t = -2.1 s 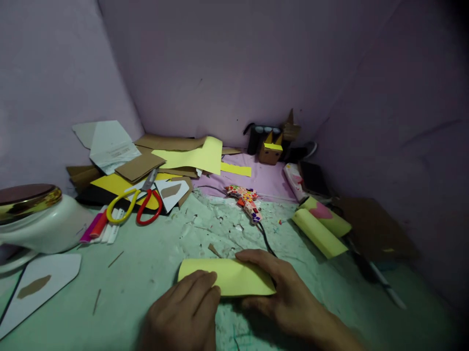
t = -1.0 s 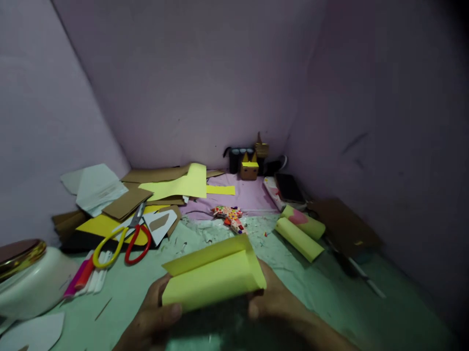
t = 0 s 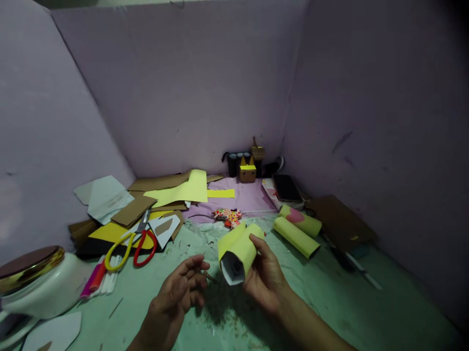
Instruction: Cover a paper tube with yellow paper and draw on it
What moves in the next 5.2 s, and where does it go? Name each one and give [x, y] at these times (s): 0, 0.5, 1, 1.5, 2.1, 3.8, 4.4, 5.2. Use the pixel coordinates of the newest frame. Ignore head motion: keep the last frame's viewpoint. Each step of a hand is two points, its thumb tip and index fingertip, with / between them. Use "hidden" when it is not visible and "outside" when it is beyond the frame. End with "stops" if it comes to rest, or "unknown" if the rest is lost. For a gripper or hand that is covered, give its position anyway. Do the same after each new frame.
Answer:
paper tube wrapped in yellow paper with a loose flap: [240, 253] [238, 254] [240, 258] [236, 267] [236, 269] [215, 251] [232, 256] [231, 257]
left hand: [187, 277]/[202, 258] [188, 274]/[203, 259] [180, 246]/[195, 237] [190, 246]/[203, 240] [223, 300]/[221, 257] [218, 275]/[210, 264] [183, 262]/[184, 258] [179, 263]/[170, 294]
right hand: [245, 234]/[235, 232] [243, 234]/[235, 232] [233, 262]/[230, 243] [222, 275]/[219, 253] [223, 298]/[219, 256] [226, 282]/[224, 236] [235, 249]/[229, 246] [234, 247]/[229, 249]

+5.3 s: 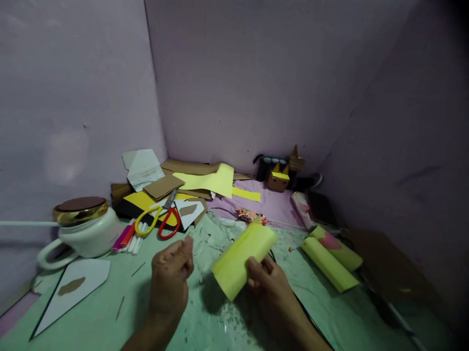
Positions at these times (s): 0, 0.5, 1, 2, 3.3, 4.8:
paper tube wrapped in yellow paper with a loose flap: [243, 260] [216, 246] [216, 246] [216, 246] [217, 249] [243, 267]
left hand: [195, 237]/[186, 269] [254, 303]/[223, 318] [240, 296]/[230, 320] [239, 285]/[228, 307] [214, 254]/[199, 238] [228, 272]/[224, 245]
right hand: [250, 256]/[244, 253] [234, 251]/[237, 242] [244, 313]/[244, 322] [251, 290]/[268, 320] [232, 239]/[245, 233] [238, 281]/[240, 257]

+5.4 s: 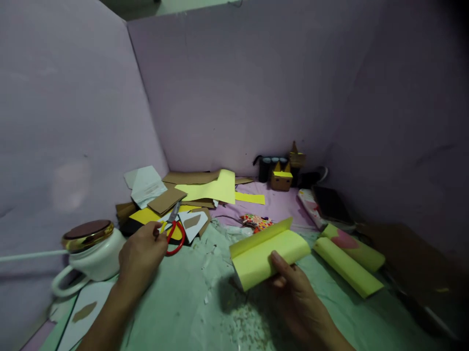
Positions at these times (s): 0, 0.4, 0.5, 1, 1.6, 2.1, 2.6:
paper tube wrapped in yellow paper with a loose flap: [267, 255] [268, 256] [271, 257] [282, 250] [317, 239] [292, 250] [292, 252]
scissors with red and yellow handles: [169, 229] [171, 226] [173, 224] [186, 238] [209, 263] [212, 272] [210, 272]
left hand: [165, 231]/[165, 230] [169, 244]/[169, 237] [170, 239]/[168, 234] unknown
right hand: [271, 250]/[268, 249] [272, 252]/[269, 250] [276, 251]/[274, 248] [297, 240]/[292, 234] [309, 243]/[320, 224] [285, 263]/[287, 238] [284, 267]/[288, 242]

